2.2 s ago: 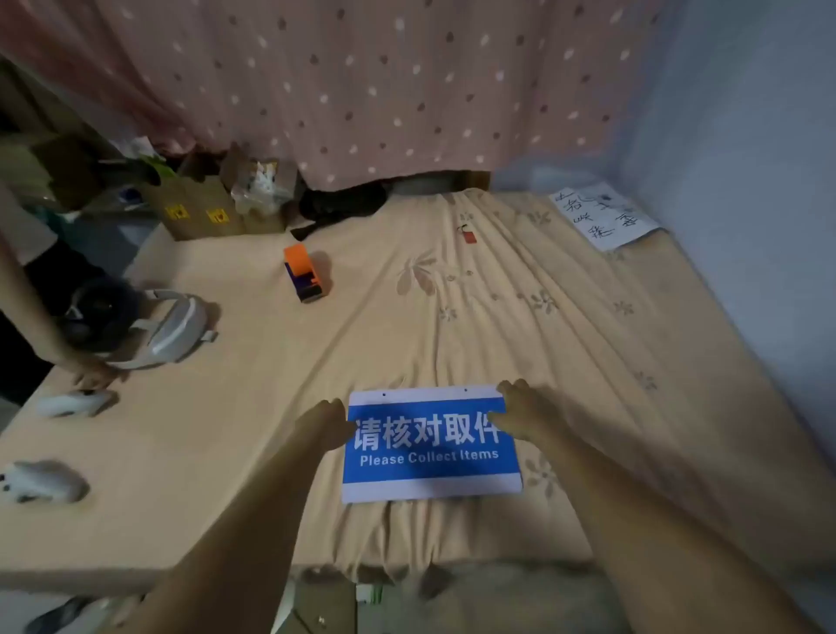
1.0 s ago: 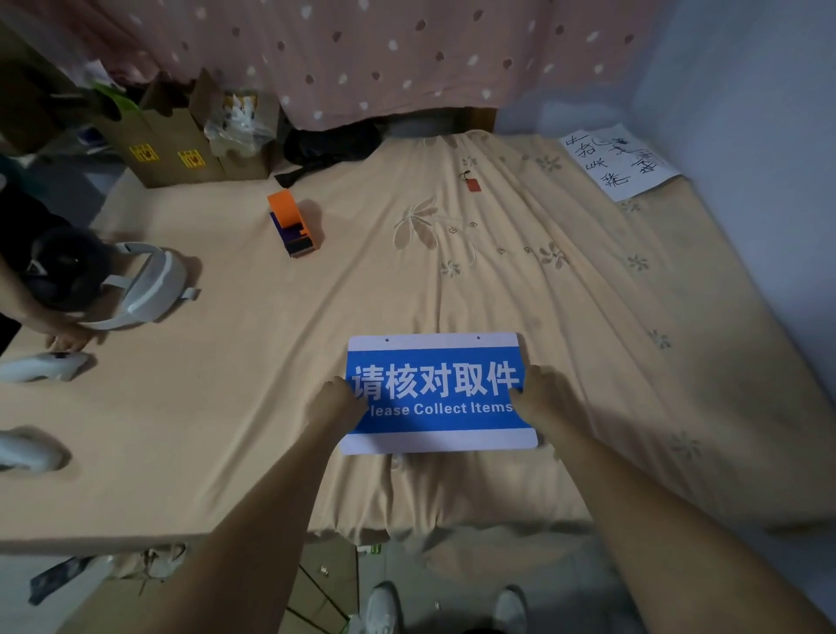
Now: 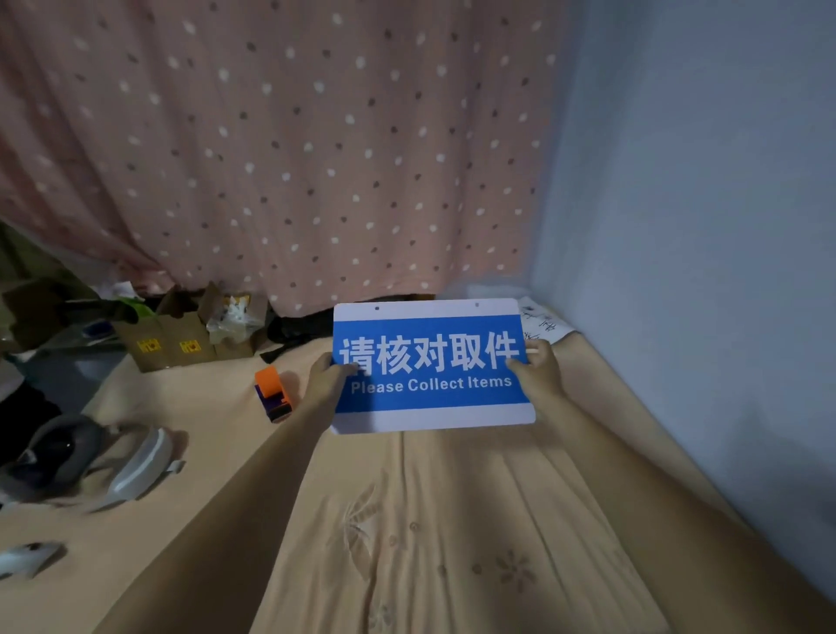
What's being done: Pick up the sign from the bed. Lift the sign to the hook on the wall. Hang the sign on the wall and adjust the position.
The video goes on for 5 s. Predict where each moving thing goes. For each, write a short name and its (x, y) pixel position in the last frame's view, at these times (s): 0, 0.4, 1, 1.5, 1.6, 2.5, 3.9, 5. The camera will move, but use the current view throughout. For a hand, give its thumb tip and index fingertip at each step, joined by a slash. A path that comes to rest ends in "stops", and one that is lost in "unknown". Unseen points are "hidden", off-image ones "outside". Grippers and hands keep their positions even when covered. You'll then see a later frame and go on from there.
blue and white sign: (431, 363) (490, 312) (638, 290) outside outside outside hidden hidden
left hand: (358, 367)/(352, 358) (409, 308)/(404, 298) (536, 271)/(531, 259) (679, 251)/(673, 239) (717, 245)/(710, 233) outside unknown
right hand: (509, 359)/(520, 349) (582, 316)/(598, 306) (780, 310)/(812, 304) outside outside unknown

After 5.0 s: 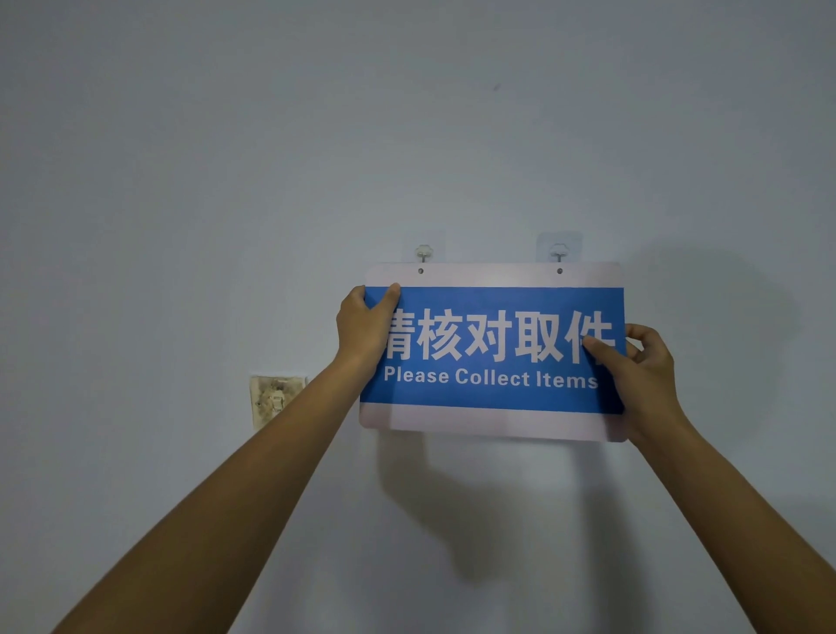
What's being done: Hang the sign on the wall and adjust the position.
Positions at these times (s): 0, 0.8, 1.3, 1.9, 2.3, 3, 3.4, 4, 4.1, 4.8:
left hand: (392, 281)/(386, 299) (391, 293)/(384, 312) (392, 287)/(385, 306) (398, 278)/(389, 295) (399, 279)/(388, 300) (425, 275)/(405, 258) (529, 270)/(519, 261) (528, 273)/(521, 268) (528, 267)/(521, 262) (528, 280)/(522, 274)
right hand: (589, 332)/(613, 329) (578, 337)/(604, 336) (586, 334)/(613, 332) (588, 327)/(614, 326) (588, 328)/(614, 328) (593, 328)/(623, 325) (588, 336)/(614, 335) (590, 274)/(593, 264) (585, 263)/(594, 254) (584, 280)/(603, 276)

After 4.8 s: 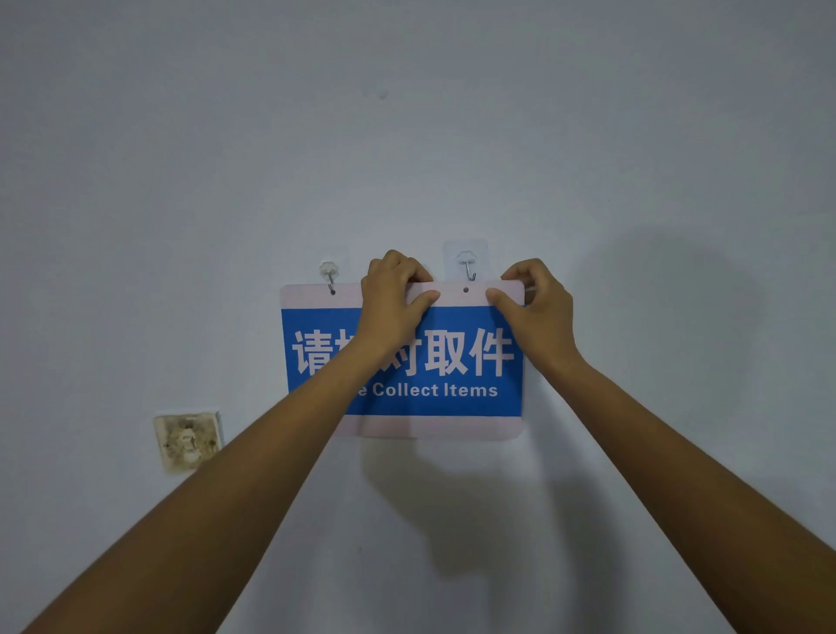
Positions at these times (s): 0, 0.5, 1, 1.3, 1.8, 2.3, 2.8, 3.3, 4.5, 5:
left hand: (437, 290)/(430, 283) (438, 289)/(430, 283) (439, 284)/(431, 279) (439, 277)/(431, 274) (438, 274)/(430, 271) (440, 283)/(433, 278) (436, 289)/(423, 279) (430, 312)/(425, 282) (317, 401)/(294, 403) (318, 407)/(297, 405)
right hand: (490, 286)/(510, 280) (479, 287)/(479, 275) (483, 281)/(471, 273) (482, 276)/(471, 270) (498, 262)/(499, 254) (496, 277)/(504, 268) (488, 297)/(503, 271) (490, 306)/(506, 273) (494, 389)/(523, 366) (487, 404)/(515, 372)

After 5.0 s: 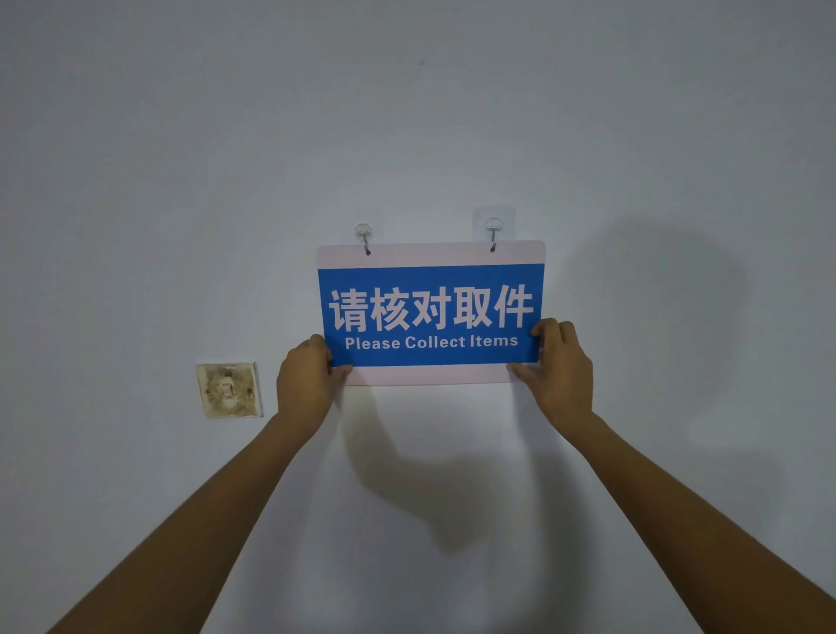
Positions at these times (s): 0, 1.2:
left hand: (349, 362)/(329, 359) (343, 296)/(322, 258)
right hand: (506, 365)/(534, 336) (516, 312)/(546, 252)

